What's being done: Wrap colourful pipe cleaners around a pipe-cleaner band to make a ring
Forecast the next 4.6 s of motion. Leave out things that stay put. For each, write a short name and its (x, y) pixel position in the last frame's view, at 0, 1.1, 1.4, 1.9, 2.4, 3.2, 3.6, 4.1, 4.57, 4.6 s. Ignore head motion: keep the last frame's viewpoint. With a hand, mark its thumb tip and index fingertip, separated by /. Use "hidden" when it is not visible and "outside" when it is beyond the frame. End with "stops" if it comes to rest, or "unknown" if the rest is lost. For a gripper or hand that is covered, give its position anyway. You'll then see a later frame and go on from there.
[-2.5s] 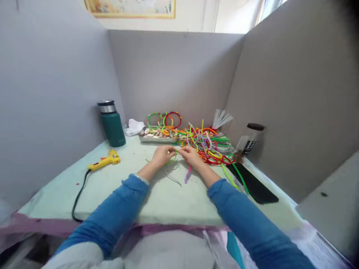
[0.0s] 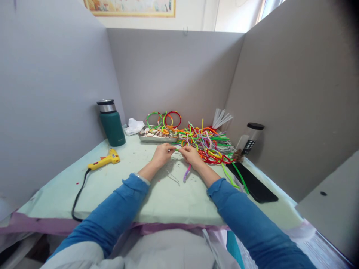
light green pipe cleaner: (167, 152) (166, 162) (166, 163) (165, 162) (167, 159) (158, 148) (162, 144) (162, 147) (164, 153) (164, 153)

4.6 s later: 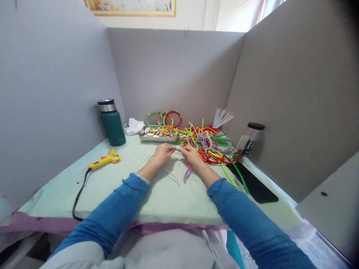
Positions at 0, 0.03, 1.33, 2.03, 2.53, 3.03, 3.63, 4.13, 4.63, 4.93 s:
light green pipe cleaner: (164, 152) (164, 152) (172, 160) (169, 160) (168, 158) (167, 158) (157, 148) (156, 146) (157, 146) (161, 147)

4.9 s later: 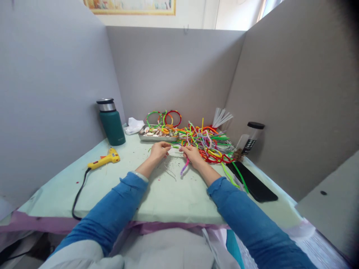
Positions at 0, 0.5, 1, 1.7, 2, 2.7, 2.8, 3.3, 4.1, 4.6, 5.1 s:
light green pipe cleaner: (161, 146) (166, 147) (167, 148) (170, 158) (170, 159) (168, 160) (169, 160) (171, 159) (170, 158) (166, 154) (164, 146)

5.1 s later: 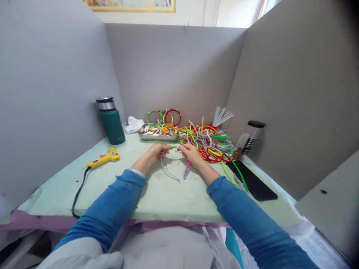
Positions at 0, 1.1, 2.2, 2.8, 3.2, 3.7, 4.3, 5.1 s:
light green pipe cleaner: (164, 145) (164, 140) (168, 145) (169, 156) (170, 156) (169, 155) (166, 151) (166, 142)

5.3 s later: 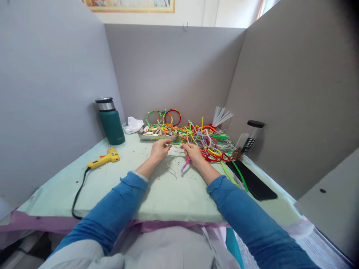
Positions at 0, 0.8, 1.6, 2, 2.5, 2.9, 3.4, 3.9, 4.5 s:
light green pipe cleaner: (168, 140) (169, 145) (168, 154) (169, 153) (169, 153) (167, 151) (167, 144) (166, 141) (170, 143)
left hand: (170, 146)/(172, 142) (171, 145)/(172, 145) (173, 145)/(172, 151) (172, 147)/(174, 148) (171, 148)/(172, 145) (171, 145)/(172, 146) (170, 146)/(170, 148) (170, 144)/(169, 146) (169, 146)/(173, 144)

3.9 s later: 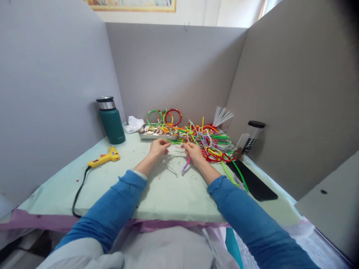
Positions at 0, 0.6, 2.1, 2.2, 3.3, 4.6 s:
light green pipe cleaner: (167, 140) (170, 143) (169, 150) (169, 150) (169, 145) (170, 141)

